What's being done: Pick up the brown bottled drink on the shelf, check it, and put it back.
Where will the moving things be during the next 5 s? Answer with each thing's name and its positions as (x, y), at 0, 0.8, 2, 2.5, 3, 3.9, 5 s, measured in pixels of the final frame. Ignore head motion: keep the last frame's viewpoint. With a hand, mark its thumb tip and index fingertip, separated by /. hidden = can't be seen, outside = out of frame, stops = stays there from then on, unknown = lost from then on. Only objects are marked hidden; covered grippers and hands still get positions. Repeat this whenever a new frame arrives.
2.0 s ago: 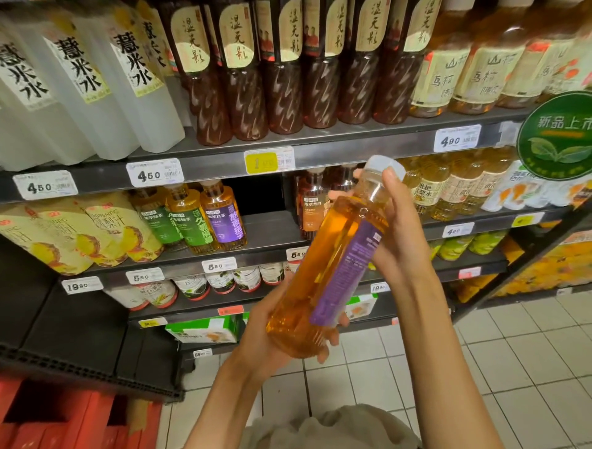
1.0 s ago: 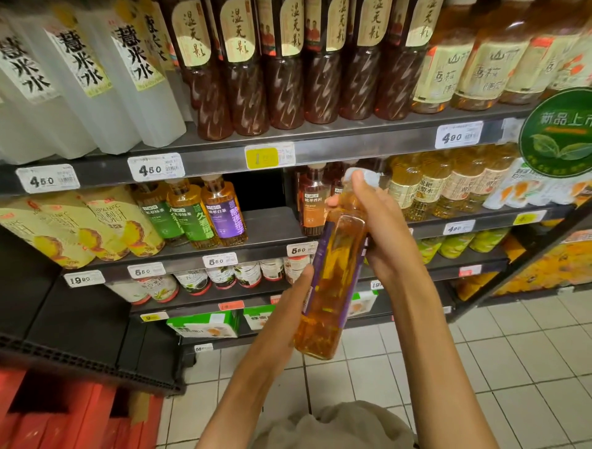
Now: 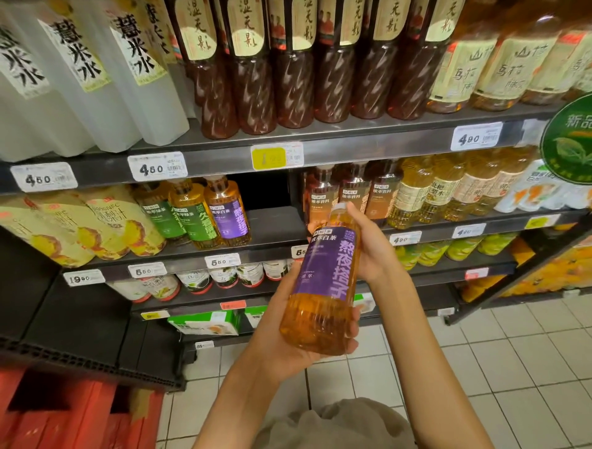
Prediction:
amber tea bottle with purple label: (326, 280) (284, 232) (285, 202) stops
dark tea bottle with brown label: (320, 196) (320, 196) (320, 196) (317, 208) (326, 225) (339, 261) (340, 260)
left hand: (305, 264)/(358, 293) (305, 259)/(279, 239) (295, 225)/(281, 206) (283, 232)/(271, 214) (334, 254)/(311, 221) (325, 255)/(368, 297) (323, 254)/(367, 273)
right hand: (341, 202)/(324, 215) (281, 212)/(283, 187) (294, 186)/(298, 184) (317, 177)/(328, 186) (324, 186)/(348, 169) (386, 156)/(349, 168) (379, 149)/(351, 163)

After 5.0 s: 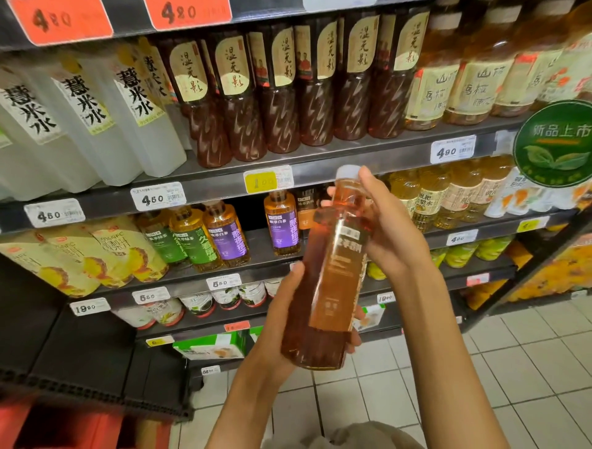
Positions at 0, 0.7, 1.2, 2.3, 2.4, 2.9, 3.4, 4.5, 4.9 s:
dark tea bottle with brown label: (331, 273) (339, 281) (341, 278) (336, 259) (347, 265) (348, 259) (347, 263) (336, 265) (342, 269)
left hand: (311, 268)/(357, 284) (312, 260)/(364, 273) (319, 272)/(358, 281) (339, 313)/(323, 245) (342, 312)/(329, 258) (317, 271)/(342, 280) (316, 270)/(352, 276) (306, 262)/(340, 281) (313, 267)/(346, 277)
right hand: (356, 169)/(333, 184) (331, 231)/(318, 235) (361, 187)/(346, 190) (335, 268)/(329, 211) (352, 211)/(351, 184) (394, 152)/(357, 160) (381, 154)/(361, 152) (370, 159)/(338, 174) (370, 172)/(346, 183)

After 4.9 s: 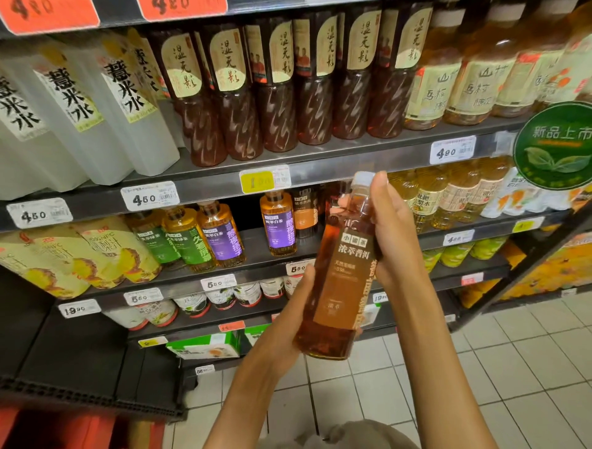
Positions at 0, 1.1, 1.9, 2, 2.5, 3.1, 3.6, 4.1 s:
dark tea bottle with brown label: (341, 272) (327, 283) (322, 216) (327, 215) (322, 210) stops
dark tea bottle with brown label: (339, 200) (339, 200) (339, 200) (339, 200) (339, 200) (339, 200) (350, 210) (371, 233)
left hand: (311, 271)/(345, 280) (330, 298)/(340, 292) (321, 254)/(308, 244) (322, 248)/(310, 239) (319, 238)/(311, 244) (322, 250)/(314, 248) (340, 247)/(323, 233) (371, 249)/(359, 243)
right hand: (371, 174)/(346, 184) (346, 205)/(333, 201) (302, 216)/(302, 198) (305, 210)/(308, 196) (317, 196)/(320, 194) (344, 190)/(349, 198) (341, 198)/(353, 191) (366, 186)/(381, 174)

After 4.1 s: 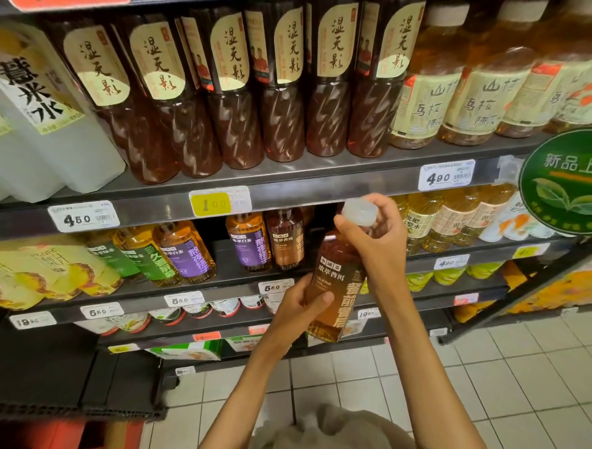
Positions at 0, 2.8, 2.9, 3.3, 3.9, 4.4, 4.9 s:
dark tea bottle with brown label: (339, 273) (348, 265) (349, 269) (345, 245) (335, 240) (356, 249) (343, 252)
right hand: (335, 219)/(355, 203) (338, 181)/(325, 193) (336, 164)/(322, 177) (368, 124)/(341, 115) (343, 192)/(317, 147) (415, 148)/(360, 138) (428, 128)/(367, 136)

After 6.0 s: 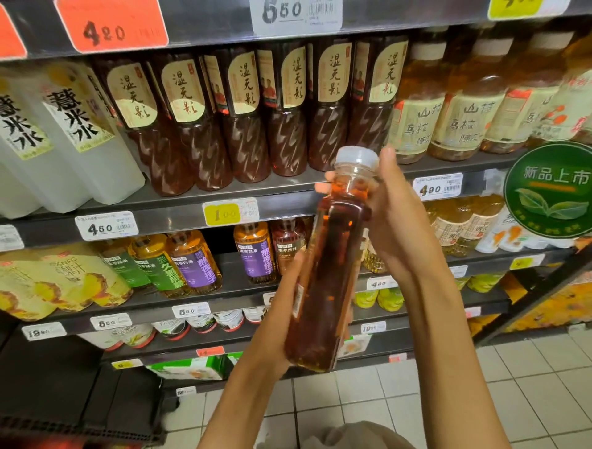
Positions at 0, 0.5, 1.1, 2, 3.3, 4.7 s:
dark tea bottle with brown label: (331, 264) (337, 263) (341, 270) (335, 253) (324, 255) (321, 243)
dark tea bottle with brown label: hidden hidden hidden hidden (360, 228) (359, 243)
left hand: (312, 255)/(354, 289) (302, 266)/(338, 273) (323, 266)/(391, 287) (329, 298)/(317, 265) (324, 273)/(323, 271) (329, 281)/(324, 268)
right hand: (380, 144)/(336, 159) (374, 155)/(349, 166) (360, 174)/(331, 190) (321, 210)/(319, 175) (314, 231)/(327, 227) (344, 240)/(358, 226)

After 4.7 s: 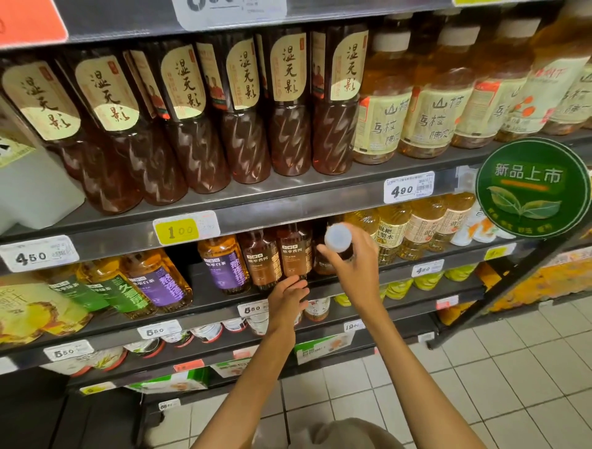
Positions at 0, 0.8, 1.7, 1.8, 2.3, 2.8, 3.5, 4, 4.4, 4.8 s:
dark tea bottle with brown label: (333, 250) (355, 296) (467, 319) (468, 324) (448, 327) (432, 330) (457, 346) (423, 342) (432, 332) (430, 311)
left hand: (305, 289)/(300, 274) (326, 330)/(349, 315) (440, 313)/(449, 301) (432, 315)/(450, 311) (408, 325)/(433, 325) (393, 307)/(449, 341) (493, 368)/(500, 341) (428, 356)/(444, 342) (455, 396)/(414, 336) (437, 360)/(397, 309)
right hand: (317, 247)/(331, 231) (407, 200)/(366, 199) (486, 196)/(445, 232) (493, 199)/(443, 234) (481, 196)/(434, 216) (461, 201)/(404, 225) (407, 246)/(381, 260) (411, 224)/(409, 237) (433, 203)/(415, 207) (464, 219)/(440, 193)

